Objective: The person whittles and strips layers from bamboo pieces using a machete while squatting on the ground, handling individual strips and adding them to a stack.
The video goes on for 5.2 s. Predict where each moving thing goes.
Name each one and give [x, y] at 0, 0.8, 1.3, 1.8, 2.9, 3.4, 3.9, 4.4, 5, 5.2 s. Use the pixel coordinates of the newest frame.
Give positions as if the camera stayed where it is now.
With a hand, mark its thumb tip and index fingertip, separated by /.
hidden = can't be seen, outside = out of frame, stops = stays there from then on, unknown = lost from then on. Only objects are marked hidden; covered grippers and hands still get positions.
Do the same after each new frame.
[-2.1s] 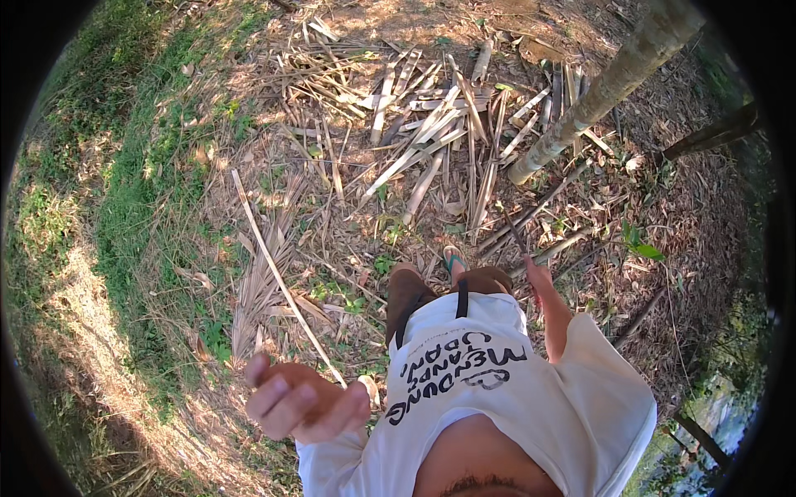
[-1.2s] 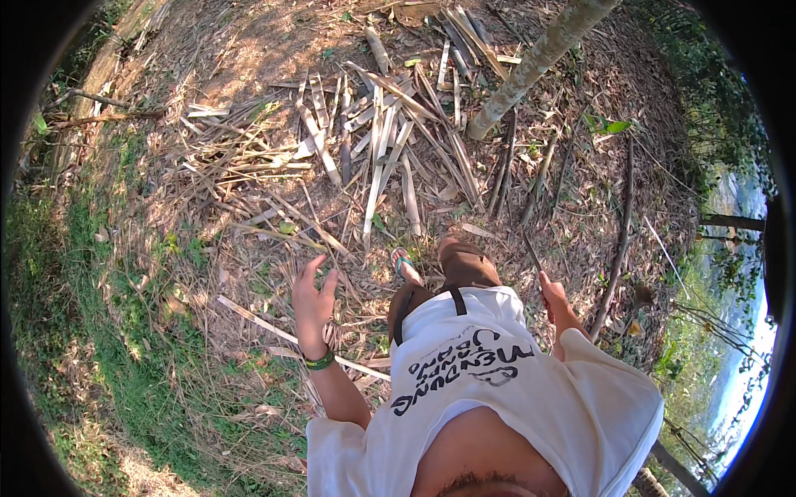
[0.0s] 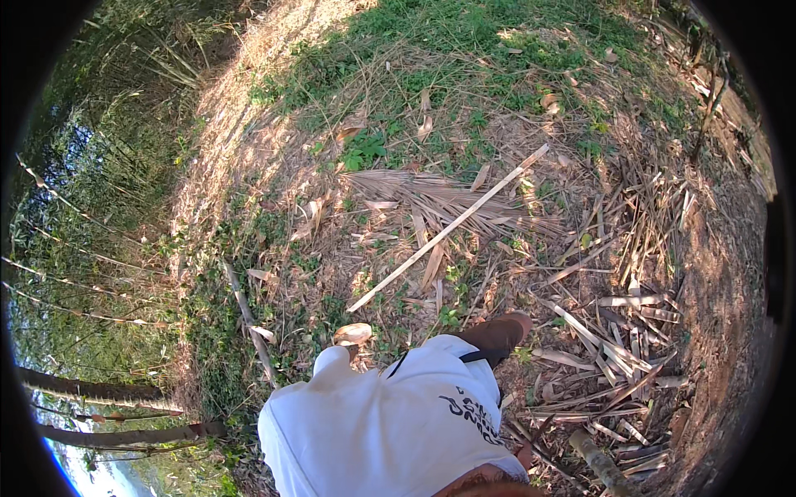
machete with reddish wooden handle: hidden hidden [558, 396] hidden [528, 386] [549, 410] [543, 418] [549, 413] [550, 425] [542, 437]
long pale flat bamboo slat: [585, 333] [585, 333] [585, 333] [585, 333] [585, 333] [585, 333] [594, 340] [601, 343] [570, 384] [553, 396]
left hand: [372, 345]/[364, 349] [491, 298]/[481, 297] [488, 294]/[480, 294] [436, 291]/[428, 293] [532, 343]/[532, 339] [564, 337]/[563, 326] [549, 311]/[553, 302] [570, 311]/[570, 308] [569, 330]/[575, 331] [560, 357]/[565, 358]
right hand: [537, 434]/[525, 445] [520, 426]/[512, 435] [548, 404]/[538, 413] [506, 425]/[497, 432] [513, 384]/[505, 385] [536, 404]/[531, 403] [529, 412]/[524, 410] [539, 406]/[534, 404] [539, 412]/[533, 409] [534, 423]/[530, 418]

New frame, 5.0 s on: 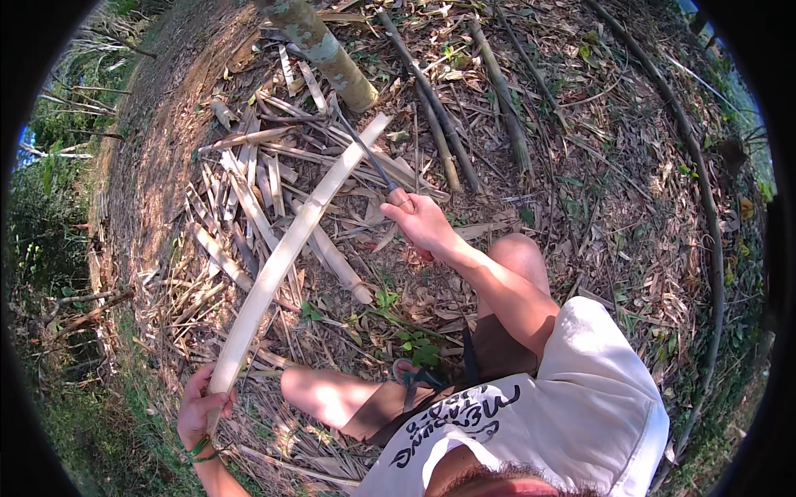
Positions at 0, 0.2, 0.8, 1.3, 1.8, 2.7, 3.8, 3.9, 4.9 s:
machete with reddish wooden handle: [373, 162] [401, 137] [439, 121] [424, 100] [409, 178] [460, 190] [460, 185] [452, 186] [577, 122]
long pale flat bamboo slat: [292, 242] [331, 241] [310, 170] [280, 140] [272, 281] [376, 242] [396, 220] [392, 220] [370, 187]
left hand: [225, 397]/[227, 369] [260, 356]/[263, 329] [211, 279]/[243, 213] [157, 143]/[193, 166] [148, 411]/[147, 375] [285, 271]/[291, 267] [301, 274]/[298, 265] [296, 267]/[295, 260] [205, 294]/[278, 167]
right hand: [387, 209]/[400, 221] [408, 186]/[415, 201] [447, 155]/[446, 181] [440, 163]/[442, 180] [433, 244]/[454, 261] [477, 234]/[491, 251] [486, 221]/[498, 241] [481, 224]/[494, 244] [538, 131]/[548, 138]

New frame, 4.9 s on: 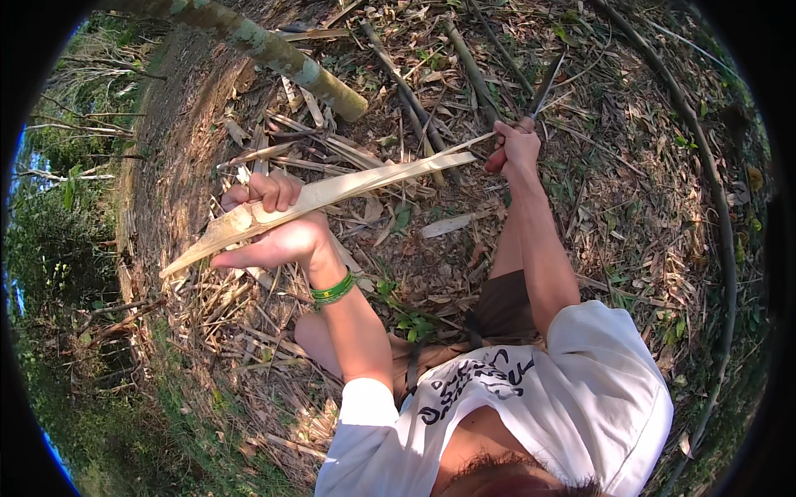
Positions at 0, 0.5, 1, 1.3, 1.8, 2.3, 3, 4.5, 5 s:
machete with reddish wooden handle: [535, 106] [717, 78] outside outside [405, 41] [420, 125] [457, 91] [507, 95] [494, 104]
long pale flat bamboo slat: [317, 195] [298, 173] [293, 241] [289, 266] [227, 278] [354, 210] [417, 139] stops
thin bamboo sliver: [479, 139] [468, 33] [461, 32] [464, 57] hidden hidden hidden hidden hidden
short rounded bamboo piece: [338, 265] [338, 265] [338, 265] [338, 265] [338, 265] [338, 265] [332, 242] [393, 90] [388, 103]
left hand: [209, 270]/[246, 193] [189, 217]/[224, 172] [175, 332]/[202, 271] [206, 354]/[223, 297] [169, 342]/[180, 326] [317, 254]/[323, 242] [383, 265]/[362, 272] [439, 133]/[397, 131] [418, 188]/[397, 197]
right hand: [496, 121]/[507, 125] [669, 41]/[679, 57] outside outside [417, 91]/[431, 92] [395, 166]/[408, 162] [456, 135]/[465, 134] [479, 124]/[487, 126] [473, 133]/[483, 135]

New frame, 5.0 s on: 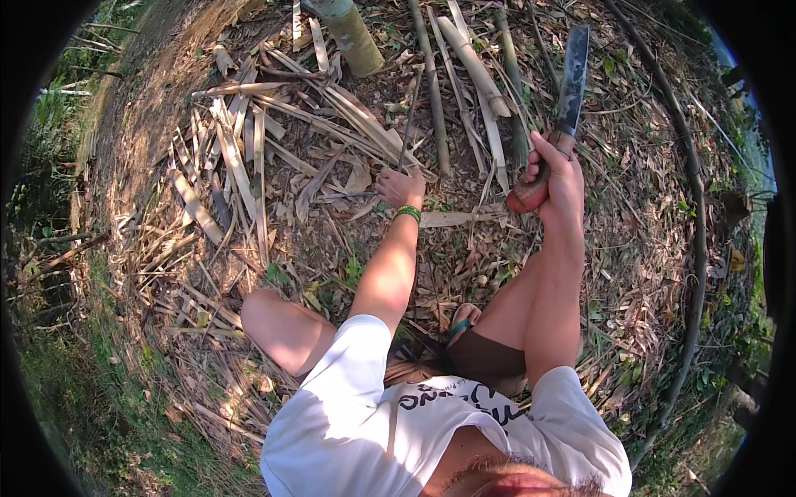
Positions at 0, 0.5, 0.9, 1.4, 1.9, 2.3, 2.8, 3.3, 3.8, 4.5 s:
machete with reddish wooden handle: [567, 112] [556, 107] [562, 106] [524, 105] [514, 105] [506, 103] [481, 103] [426, 167] [506, 177] [625, 206]
bamboo piece with wide tan sheath: [361, 118] [361, 118] [361, 118] [327, 135] [318, 145] [328, 154] [288, 188] [320, 196] [350, 183] [345, 207]
long tan split bamboo length: [342, 134] [342, 134] [342, 134] [342, 134] [342, 134] [342, 134] [342, 134] [342, 134] [422, 201] [547, 204]
left hand: [413, 170]/[386, 175] [449, 152]/[432, 145] [418, 157]/[376, 162] [388, 191]/[354, 190] [336, 195]/[365, 191] [372, 213]/[380, 207] [313, 275]/[328, 266] [354, 273]/[376, 263] [410, 254]/[435, 241] [383, 300]/[405, 288]
right hand: [534, 134]/[539, 140] [526, 130]/[533, 135] [532, 135]/[537, 141] [502, 138]/[509, 141] [487, 133]/[494, 136] [479, 139]/[487, 141] [461, 144]/[469, 149] [448, 205]/[464, 198] [452, 233]/[465, 215] [652, 251]/[660, 234]

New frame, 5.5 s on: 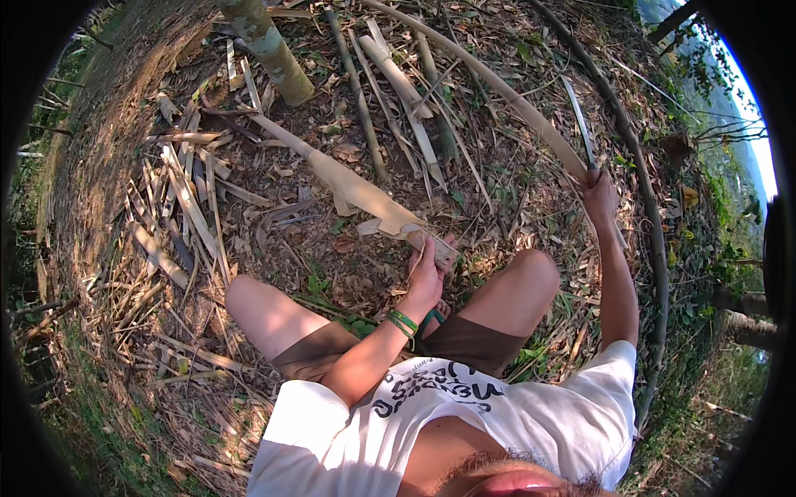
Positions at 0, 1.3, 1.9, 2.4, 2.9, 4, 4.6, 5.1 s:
machete with reddish wooden handle: [581, 130] [506, 180] [539, 127] [399, 176] [467, 186] [498, 195] [563, 223] [620, 275]
bamboo piece with wide tan sheath: [354, 189] [364, 176] [360, 181] [364, 207] [401, 231] [402, 92] stops
long tan split bamboo length: [504, 89] [430, 131] [392, 142] [392, 142] [392, 142] [451, 156] [497, 208] [535, 236]
left hand: [427, 238]/[440, 234] [446, 222]/[442, 229] [431, 226]/[429, 234] [472, 273]/[465, 277] [566, 350]/[560, 334] [380, 251]/[365, 245] [396, 218]/[384, 214] [400, 195]/[377, 182]
right hand: [584, 184]/[598, 175] [517, 201]/[533, 211] [544, 157]/[560, 161] [435, 228]/[463, 218] [503, 291]/[513, 260] [503, 230]/[515, 220] [578, 268]/[589, 261] [617, 322]/[627, 315]

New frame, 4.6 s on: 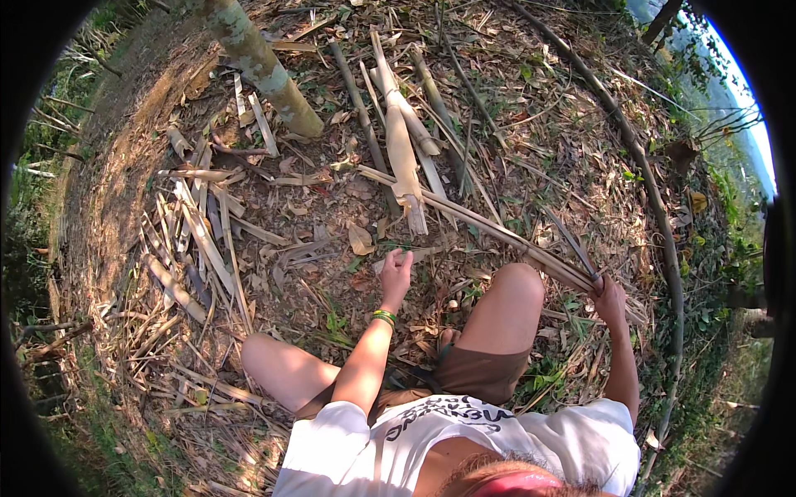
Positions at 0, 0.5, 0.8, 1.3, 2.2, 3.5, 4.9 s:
machete with reddish wooden handle: [575, 248] [633, 295] [652, 317] [581, 230] [476, 148] [415, 168] [429, 158]
long tan split bamboo length: [510, 239] [548, 265] [568, 286] [496, 178] [431, 139] stops
narrow flat bamboo strip: [233, 255] [233, 255] [233, 255] [233, 255] [233, 255] [214, 264] [412, 111]
left hand: [410, 255]/[398, 251] [413, 231]/[389, 218] [426, 230]/[395, 211] [403, 235]/[378, 221] [397, 209]/[379, 206] [257, 309]/[238, 313] [309, 243]/[297, 237]
right hand: [592, 293]/[602, 285] [631, 342]/[641, 334] [639, 370]/[647, 366] [563, 281]/[571, 286] [458, 195]/[464, 197] [425, 205]/[430, 211] [408, 176]/[413, 182]

